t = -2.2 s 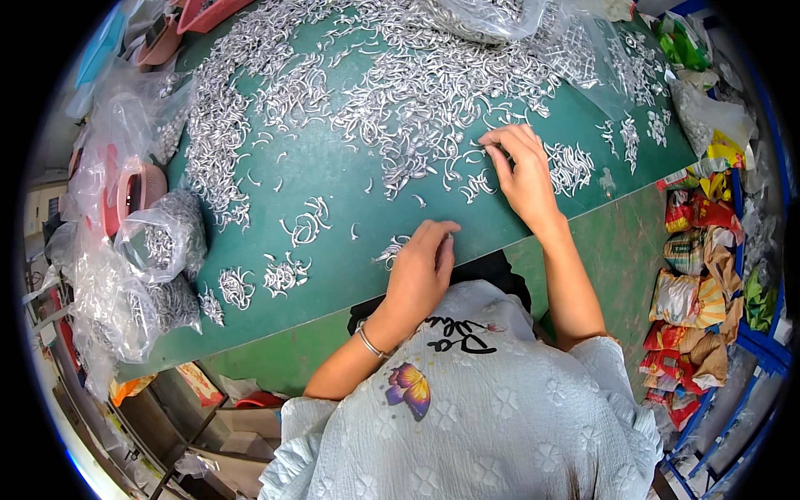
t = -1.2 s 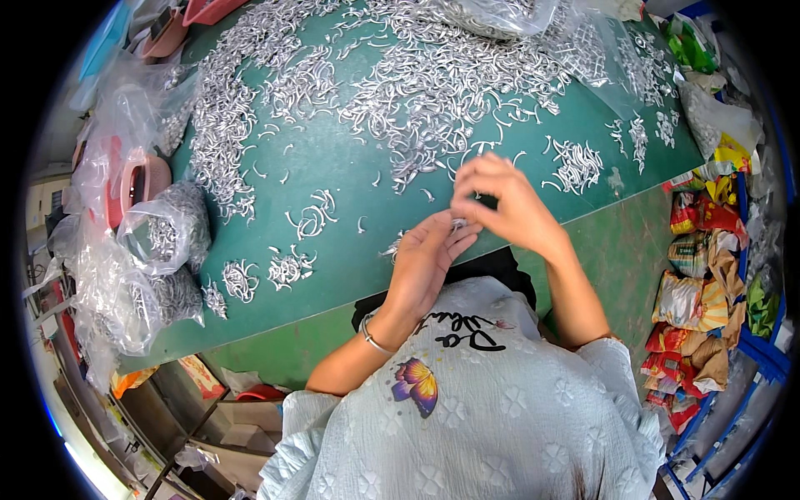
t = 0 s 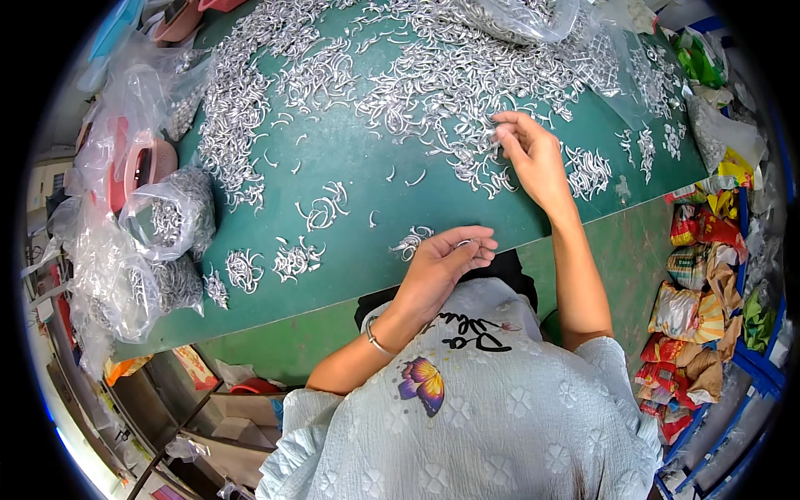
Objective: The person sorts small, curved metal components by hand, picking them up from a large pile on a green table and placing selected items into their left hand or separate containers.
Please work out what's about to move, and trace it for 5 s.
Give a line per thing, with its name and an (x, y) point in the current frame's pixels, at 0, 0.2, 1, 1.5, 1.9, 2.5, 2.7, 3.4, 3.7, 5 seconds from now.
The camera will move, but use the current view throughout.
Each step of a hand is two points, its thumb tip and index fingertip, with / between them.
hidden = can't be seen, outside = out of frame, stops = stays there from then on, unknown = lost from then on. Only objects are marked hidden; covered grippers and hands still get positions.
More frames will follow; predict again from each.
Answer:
handful of small curved metal pieces: (465, 245) (465, 246) (457, 234) (452, 221) (476, 198) (548, 186) (618, 185) (589, 197) (502, 211) (403, 305)
small cluster of curved metal pieces: (411, 242) (411, 242) (411, 242) (411, 242) (411, 242) (411, 242) (411, 242) (411, 242) (411, 242) (387, 317)
left hand: (476, 245)/(490, 232) (474, 245)/(489, 232) (454, 221)/(469, 207) (443, 201)/(461, 188) (454, 192)/(476, 163) (476, 212)/(479, 166) (452, 208)/(457, 177) (413, 267)/(393, 232) (413, 264)/(393, 233) (396, 272)/(415, 286)
right hand: (495, 137)/(495, 122) (469, 157)/(471, 148) (462, 148)/(461, 140) (471, 193)/(471, 182) (522, 160)/(483, 145) (562, 168)/(545, 151) (626, 169)/(617, 153) (603, 171)/(590, 169) (507, 187)/(486, 185) (421, 286)/(409, 279)

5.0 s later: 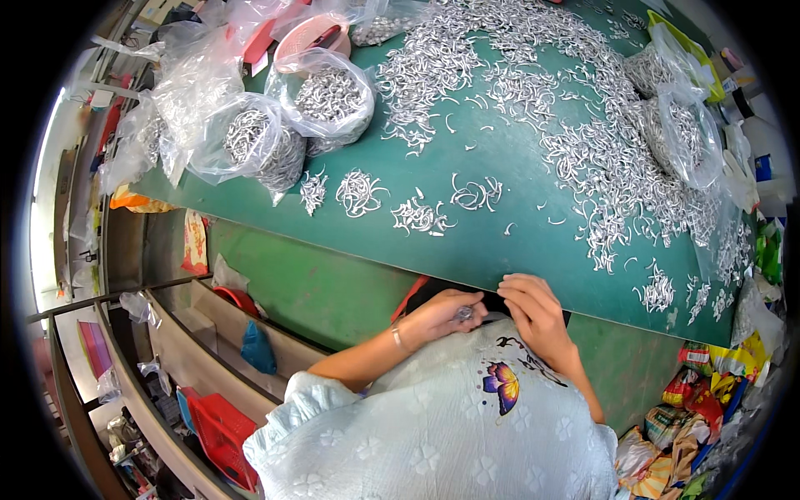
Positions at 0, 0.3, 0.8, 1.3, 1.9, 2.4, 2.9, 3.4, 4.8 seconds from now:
handful of small curved metal pieces: (464, 312) (409, 221) (431, 215) hidden hidden hidden hidden hidden hidden
small cluster of curved metal pieces: (464, 312) (409, 221) (431, 215) hidden hidden hidden hidden hidden hidden
loose bunch of long curved metal pieces: (476, 192) (476, 192) (498, 178) (506, 178) (513, 178) (513, 178) (509, 187) (517, 177) (517, 177)
left hand: (476, 282)/(484, 303) (404, 199)/(425, 218) (452, 210)/(440, 194) (459, 216)/(459, 200) (443, 216)/(433, 197) (444, 221)/(441, 201) (462, 198)/(474, 181) (442, 209)/(441, 191) (500, 175)/(513, 129)
right hand: (505, 304)/(502, 293) (491, 256)/(488, 231) (482, 204)/(479, 184) (485, 205)/(488, 191) (461, 207)/(451, 192) (466, 213)/(467, 207) (516, 184)/(518, 173) (462, 181)/(462, 168) (550, 208)/(554, 167)

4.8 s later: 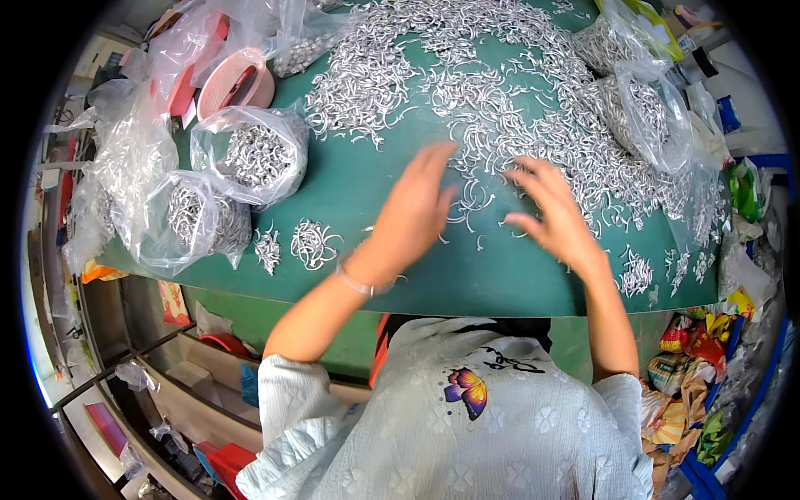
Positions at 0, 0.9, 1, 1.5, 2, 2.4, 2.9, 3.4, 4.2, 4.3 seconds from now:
loose bunch of long curved metal pieces: (471, 206) (477, 161) (474, 158) hidden hidden hidden hidden hidden hidden hidden
left hand: (454, 195)/(461, 144) (426, 183)/(419, 157) (429, 180)/(425, 162) (498, 244)/(513, 216) (503, 220)/(515, 190) (489, 210)/(497, 202) (511, 252)/(523, 231) (516, 228)/(525, 215) (531, 296)/(545, 285) (531, 298)/(546, 287)
right hand: (513, 216)/(510, 175) (483, 193)/(476, 163) (477, 185)/(469, 158) (559, 243)/(574, 205) (550, 201)/(546, 184) (591, 224)/(594, 209) (584, 253)/(589, 246) (602, 275)/(608, 270) (556, 267)/(566, 257) (560, 260)/(571, 251)

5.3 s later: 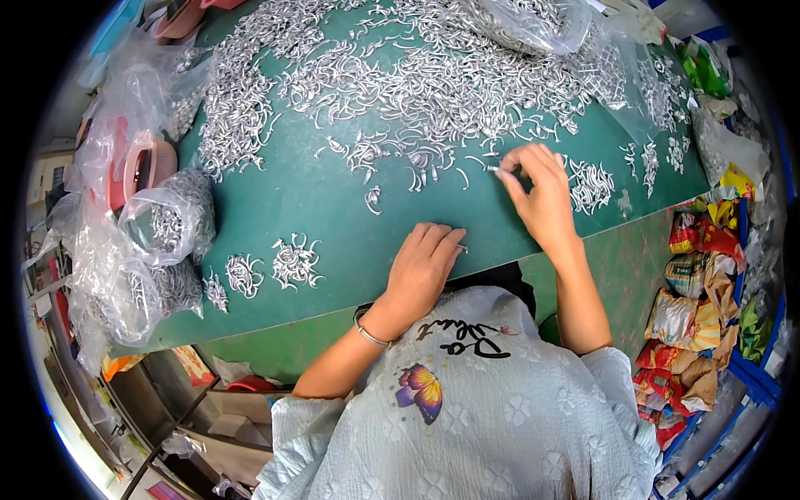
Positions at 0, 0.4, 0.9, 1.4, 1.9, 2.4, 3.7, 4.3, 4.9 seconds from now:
left hand: (456, 253)/(463, 233) (456, 253)/(463, 234) (452, 257)/(458, 245) (449, 265)/(458, 254) (442, 268)/(454, 258) (431, 272)/(444, 258) (384, 249)/(391, 240) (448, 237)/(459, 217) (439, 261)/(451, 241)
right hand: (500, 175)/(509, 171) (512, 166)/(517, 168) (496, 189)/(496, 182) (464, 230)/(460, 222) (456, 238)/(447, 228) (452, 240)/(458, 236) (462, 185)/(465, 177) (496, 180)/(495, 169) (422, 188)/(428, 175)

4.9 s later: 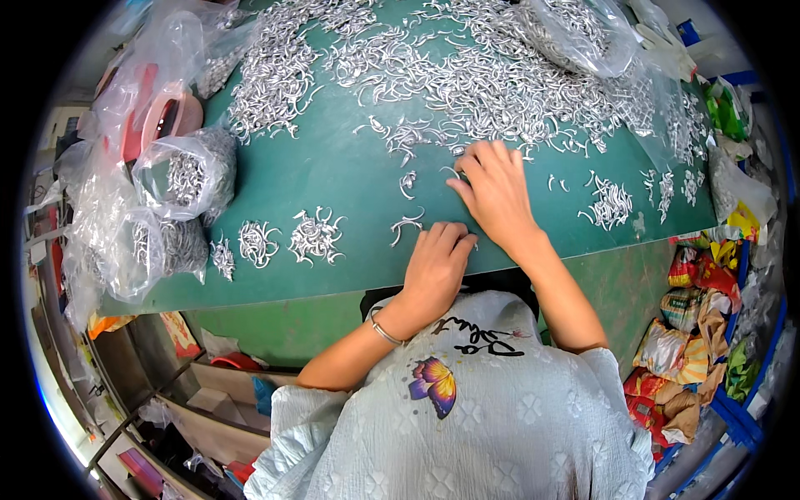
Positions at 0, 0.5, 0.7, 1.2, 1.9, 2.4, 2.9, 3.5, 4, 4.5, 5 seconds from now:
left hand: (459, 256)/(475, 238) (449, 280)/(460, 267) (447, 279)/(457, 263) (450, 276)/(461, 264) (443, 278)/(452, 266) (452, 276)/(462, 264) (489, 261)/(503, 239) (433, 245)/(432, 221) (434, 236)/(433, 217) (426, 224)/(417, 198) (445, 215)/(443, 204)
right hand: (453, 182)/(461, 170) (413, 184)/(408, 172) (458, 178)/(456, 171) (448, 168)/(454, 158) (429, 162)/(427, 155) (449, 178)/(451, 171) (412, 184)/(410, 166) (497, 127)/(498, 118) (423, 151)/(420, 143) (441, 200)/(437, 193) (455, 135)/(458, 129)

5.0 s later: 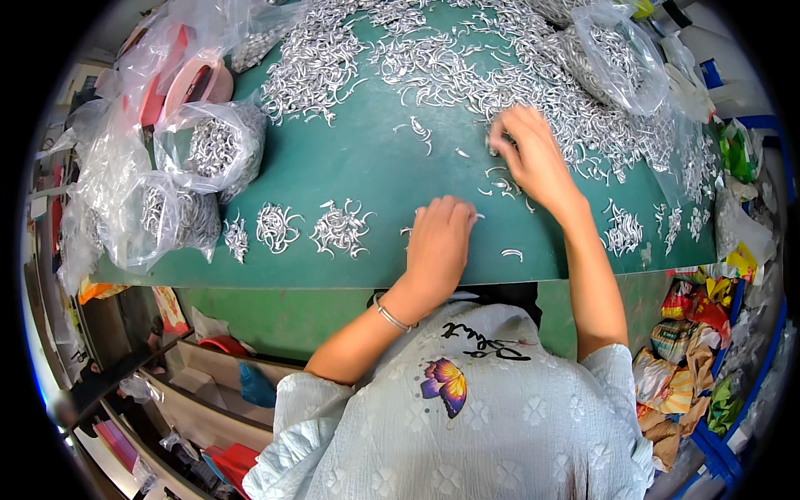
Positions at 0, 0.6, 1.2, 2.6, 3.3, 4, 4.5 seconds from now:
left hand: (472, 222)/(472, 211) (488, 228)/(491, 213) (518, 262)/(523, 245) (498, 235)/(514, 212) (500, 219)/(503, 211) (490, 225)/(508, 206) (501, 242)/(524, 236)
right hand: (492, 147)/(496, 142) (511, 173)/(516, 168) (534, 193)/(537, 180) (547, 204)/(553, 198) (560, 198)/(564, 195) (557, 191)/(570, 178) (591, 149)/(593, 147)

